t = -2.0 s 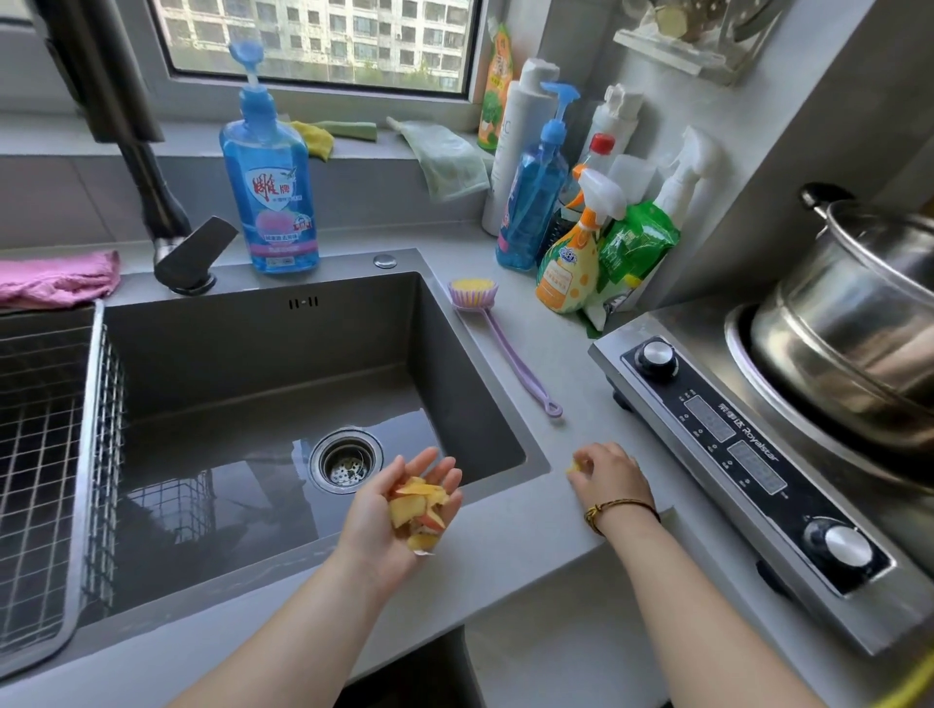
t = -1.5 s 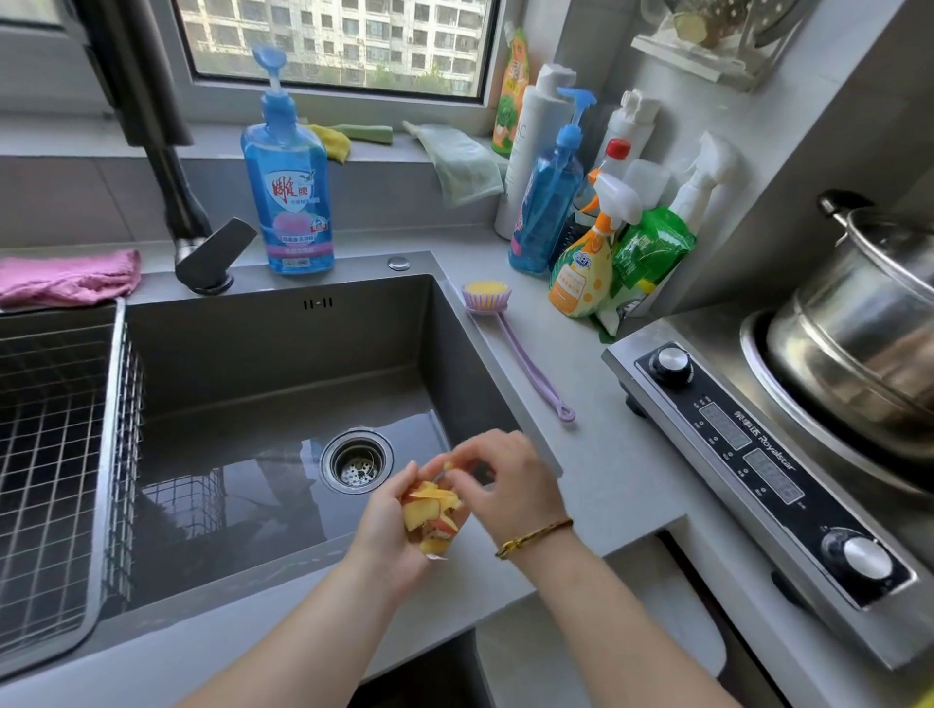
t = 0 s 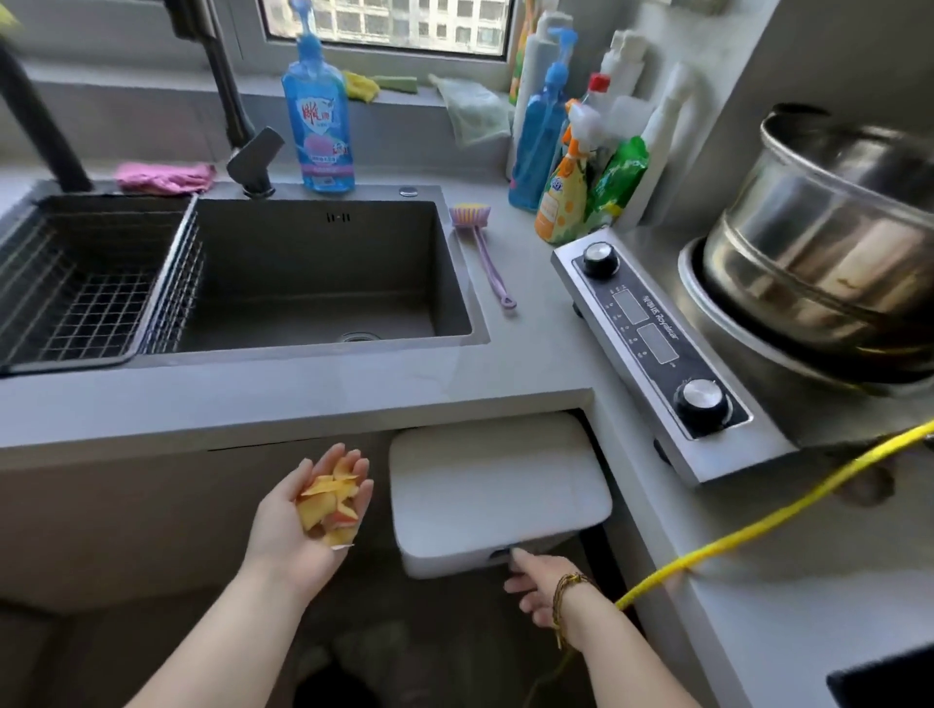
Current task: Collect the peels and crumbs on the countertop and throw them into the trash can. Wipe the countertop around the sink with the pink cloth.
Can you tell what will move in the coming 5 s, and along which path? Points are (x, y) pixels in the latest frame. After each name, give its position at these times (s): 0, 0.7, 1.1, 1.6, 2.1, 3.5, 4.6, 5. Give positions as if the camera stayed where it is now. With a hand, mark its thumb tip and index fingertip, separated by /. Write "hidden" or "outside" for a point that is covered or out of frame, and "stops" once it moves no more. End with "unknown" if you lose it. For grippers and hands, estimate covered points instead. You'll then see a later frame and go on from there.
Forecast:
bunch of yellow fruit peels: (330, 505) (313, 552) (312, 542) (417, 517) hidden hidden hidden hidden
white trash can lid: (496, 482) (498, 482) (501, 463) (484, 410) (485, 406) (500, 486) hidden hidden
left hand: (319, 455)/(350, 443) (300, 500)/(333, 490) (302, 494)/(335, 484) (403, 478)/(434, 479) (407, 450)/(434, 460) (380, 515)/(382, 497) outside outside
right hand: (510, 547)/(503, 567) (505, 551)/(496, 566) (506, 493)/(486, 513) (489, 381)/(474, 401) (490, 377)/(476, 396) (514, 538)/(514, 574) (203, 269)/(190, 265) (114, 184)/(129, 172)

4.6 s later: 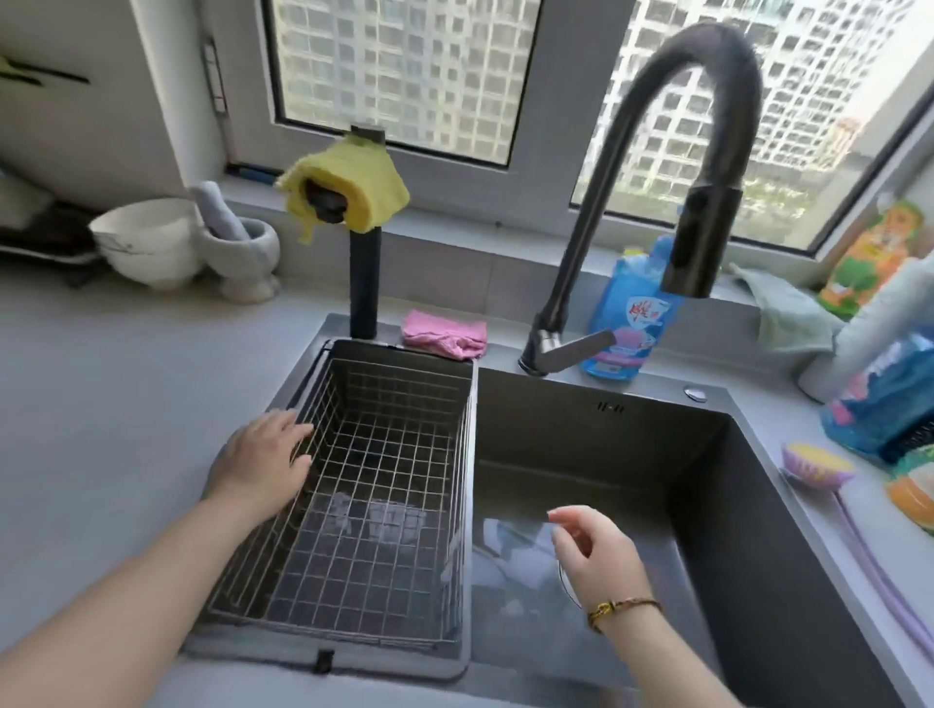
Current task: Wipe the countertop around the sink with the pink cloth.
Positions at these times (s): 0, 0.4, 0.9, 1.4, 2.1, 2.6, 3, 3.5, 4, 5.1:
pink cloth: (444, 334) (444, 334) (428, 329) (454, 345) (774, 480) outside (907, 617) (850, 509) (722, 411) (806, 572)
purple dish brush: (858, 533) (858, 533) (858, 533) (858, 533) (858, 533) (858, 533) (834, 532) (693, 463) (643, 447) (665, 531)
left hand: (310, 440)/(311, 403) (285, 428)/(287, 384) (271, 432)/(284, 398) (262, 427)/(277, 385) (538, 460)/(552, 456) (852, 527)/(818, 539) (843, 511)/(824, 514) (719, 446)/(715, 454) (657, 437)/(656, 443) (693, 509)/(692, 519)
right hand: (552, 527)/(538, 518) (429, 361)/(438, 342) (419, 333)/(431, 316) (473, 353)/(470, 345) (792, 483)/(779, 464) outside outside (872, 502)/(879, 497) (739, 407)/(724, 403) (856, 582)/(805, 545)

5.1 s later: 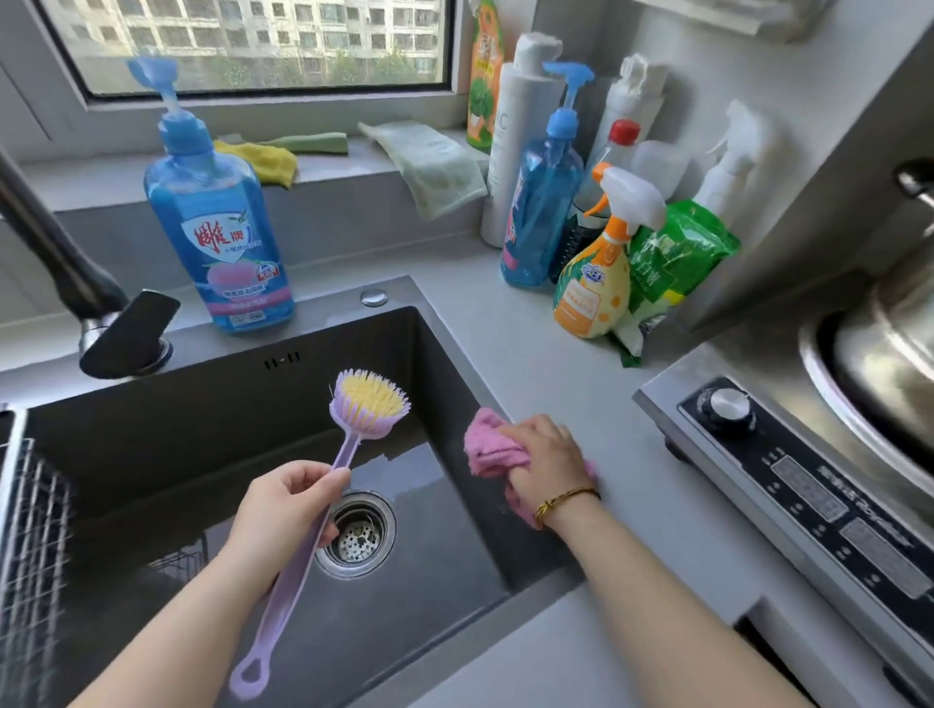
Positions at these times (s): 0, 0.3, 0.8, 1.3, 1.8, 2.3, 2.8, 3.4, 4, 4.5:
pink cloth: (499, 450) (606, 469) (643, 522) (628, 606) (517, 687) (341, 699) outside (427, 591) (641, 540) (557, 377)
purple dish brush: (318, 518) (325, 561) (335, 597) (278, 610) (142, 707) outside outside outside (274, 666) (278, 528)
left hand: (348, 470)/(347, 484) (355, 499)/(357, 516) (369, 520)/(370, 540) (324, 523)/(326, 543) (198, 586)/(203, 608) outside outside outside (328, 547)/(331, 568) (295, 505)/(300, 517)
right hand: (518, 455)/(493, 423) (618, 479)/(612, 450) (663, 532)/(660, 492) (638, 611)/(627, 579) (529, 697)/(490, 643) outside/(329, 669) outside/(255, 671) (438, 593)/(428, 552) (675, 501)/(683, 457) (544, 387)/(552, 349)

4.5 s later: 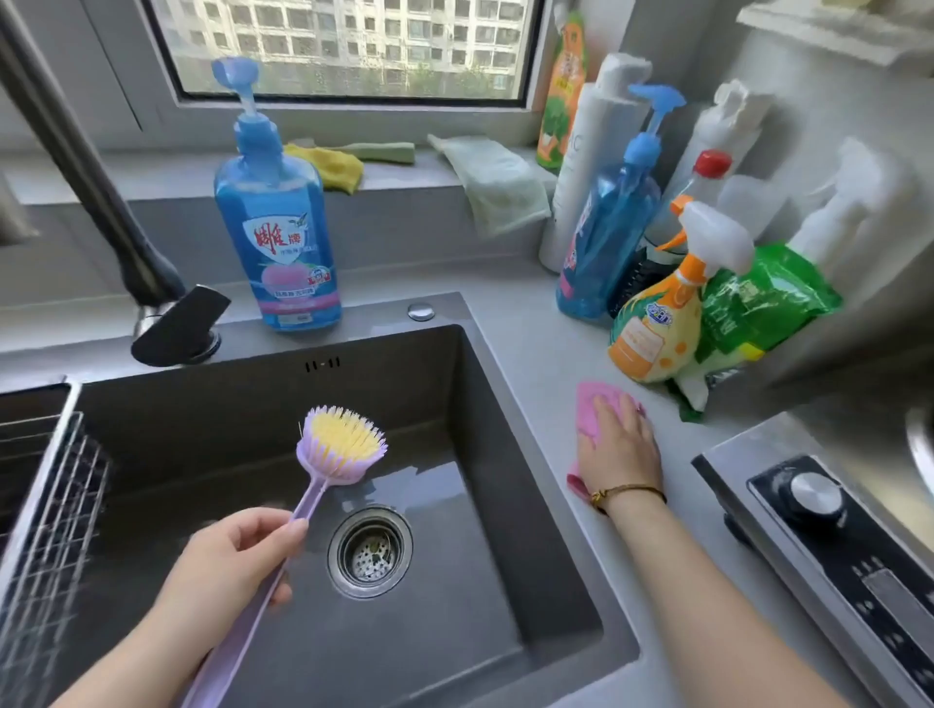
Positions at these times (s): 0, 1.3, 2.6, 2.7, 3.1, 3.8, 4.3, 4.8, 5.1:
pink cloth: (600, 419) (624, 523) outside outside (325, 702) (630, 540) (668, 558) (706, 631) outside
purple dish brush: (285, 552) (181, 631) outside outside outside (533, 474) (571, 416) (564, 403) (564, 403)
left hand: (308, 522)/(311, 536) (223, 562)/(229, 578) outside outside outside (542, 445)/(541, 464) (577, 402)/(577, 413) (552, 482)/(548, 502) outside
right hand: (585, 428)/(597, 388) (625, 547)/(619, 500) outside outside outside/(341, 686) (643, 557)/(639, 530) (684, 576)/(673, 538) (715, 661)/(701, 611) outside

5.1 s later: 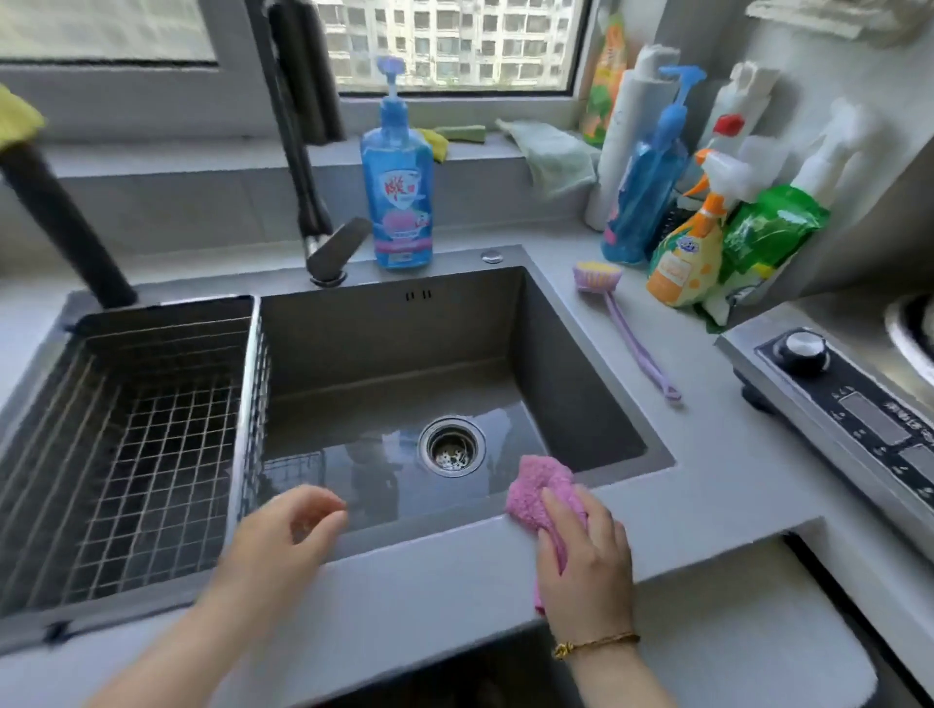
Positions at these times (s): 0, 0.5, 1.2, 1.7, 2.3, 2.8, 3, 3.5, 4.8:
pink cloth: (540, 493) (493, 513) outside outside outside outside outside outside (2, 373)
left hand: (348, 514)/(353, 517) outside outside outside outside outside outside outside outside
right hand: (543, 529)/(536, 494) (495, 556)/(502, 517) outside outside outside outside outside outside (27, 393)/(6, 368)

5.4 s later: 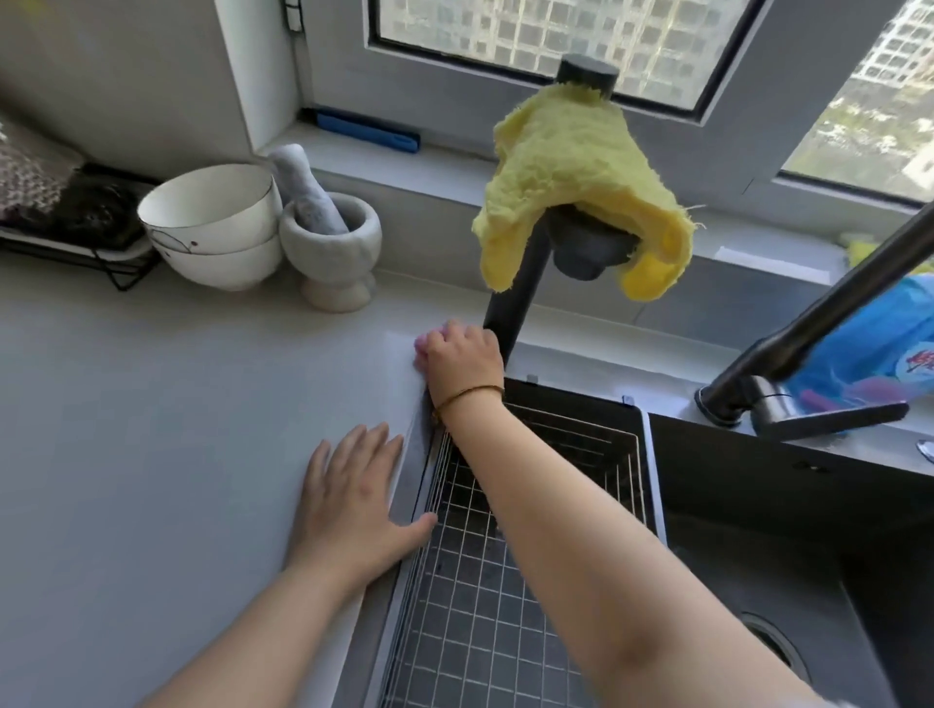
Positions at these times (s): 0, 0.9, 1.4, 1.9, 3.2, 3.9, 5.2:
pink cloth: (425, 349) (567, 352) (662, 398) (823, 553) outside (834, 403) outside
blue dish soap pump bottle: (883, 343) (883, 343) (883, 343) (883, 343) (842, 338) (877, 290) (845, 333)
left hand: (435, 509)/(402, 406) (437, 507)/(407, 409) (439, 504)/(409, 418) (441, 489)/(412, 413) outside outside outside
right hand: (432, 347)/(434, 335) (578, 356)/(568, 325) (676, 413)/(665, 377) (853, 566)/(827, 522) outside (849, 410)/(829, 386) outside

